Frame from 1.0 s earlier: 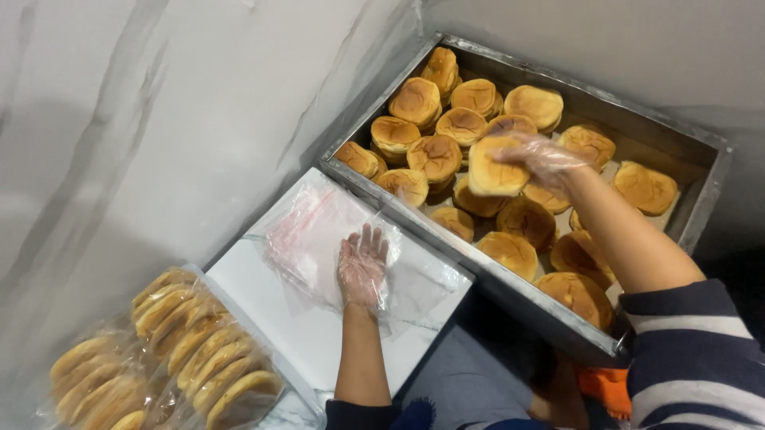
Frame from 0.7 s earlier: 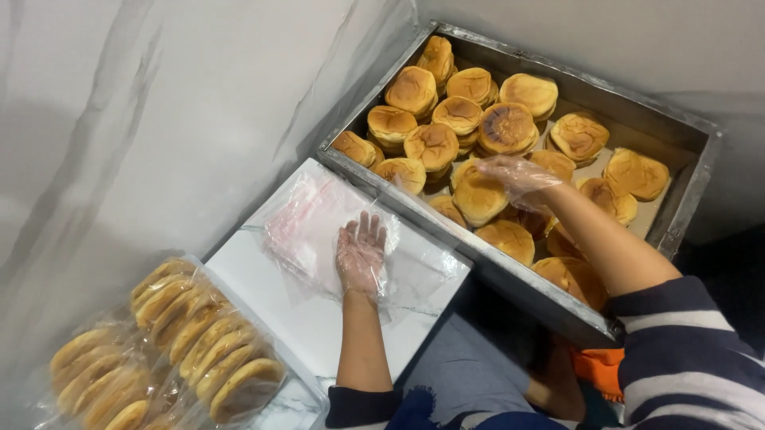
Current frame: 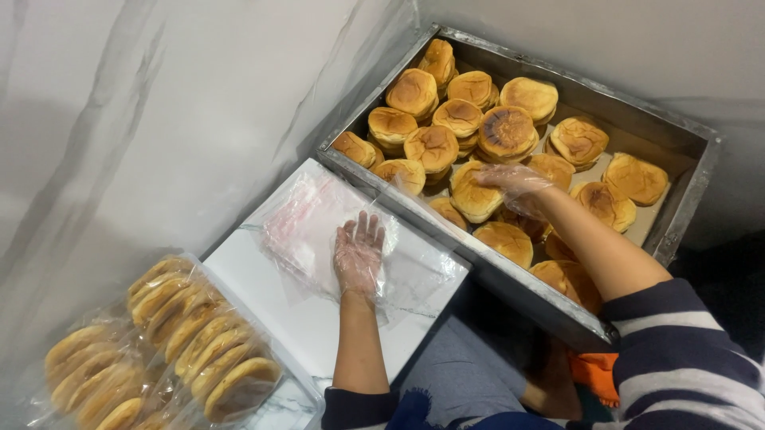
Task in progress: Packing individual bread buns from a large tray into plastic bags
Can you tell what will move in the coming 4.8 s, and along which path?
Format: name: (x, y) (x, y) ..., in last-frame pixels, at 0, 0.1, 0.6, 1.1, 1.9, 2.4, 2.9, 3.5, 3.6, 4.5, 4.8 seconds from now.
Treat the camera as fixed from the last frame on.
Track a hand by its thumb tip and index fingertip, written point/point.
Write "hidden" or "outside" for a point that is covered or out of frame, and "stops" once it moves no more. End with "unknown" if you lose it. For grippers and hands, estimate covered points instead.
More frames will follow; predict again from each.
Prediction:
round golden bread bun: (476, 191) (476, 191) (471, 176) (481, 183) (466, 179) (486, 167) (461, 189) (437, 200) (436, 204) (422, 228) (419, 219)
clear plastic bag: (400, 263) (400, 261) (408, 248) (409, 251) (409, 250) (409, 249) (413, 250) (417, 228) (420, 230) (419, 241) (413, 231)
left hand: (337, 229)/(352, 223) (336, 229)/(351, 222) (341, 230)/(356, 223) (342, 230)/(357, 223) (342, 230)/(356, 223) (341, 229)/(356, 222) (348, 228)/(363, 220) (358, 221)/(377, 210) (369, 221)/(381, 207) (356, 221)/(393, 209) (356, 224)/(377, 207)
right hand: (474, 179)/(480, 173) (478, 182)/(484, 172) (485, 169)/(489, 154) (487, 179)/(487, 162) (456, 199)/(480, 187) (497, 151)/(492, 147) (474, 175)/(466, 163) (454, 191)/(445, 185) (452, 190)/(442, 186) (439, 217)/(429, 205) (446, 213)/(438, 192)

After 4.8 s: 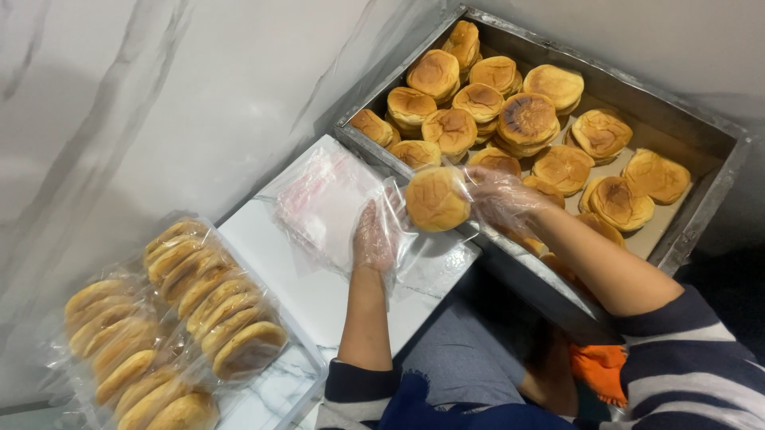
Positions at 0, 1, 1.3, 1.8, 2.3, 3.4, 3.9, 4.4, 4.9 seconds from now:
round golden bread bun: (438, 199) (433, 211) (423, 219) (397, 201) (445, 206) (448, 189) (444, 191) stops
clear plastic bag: (430, 211) (430, 220) (425, 222) (400, 194) (444, 201) (445, 177) (441, 175) stops
left hand: (373, 200)/(395, 185) (378, 197)/(405, 182) (391, 194)/(412, 189) (376, 193)/(380, 189) (409, 200)/(418, 191) (404, 176)/(403, 179) (393, 177)/(398, 181) (391, 175)/(398, 181) (393, 175)/(395, 173)
right hand: (466, 194)/(459, 174) (458, 195)/(452, 177) (458, 168)/(443, 176) (460, 185)/(446, 191) (484, 179)/(481, 169) (499, 160)/(502, 153) (492, 162)/(507, 154) (493, 165)/(493, 161) (495, 169)/(491, 166)

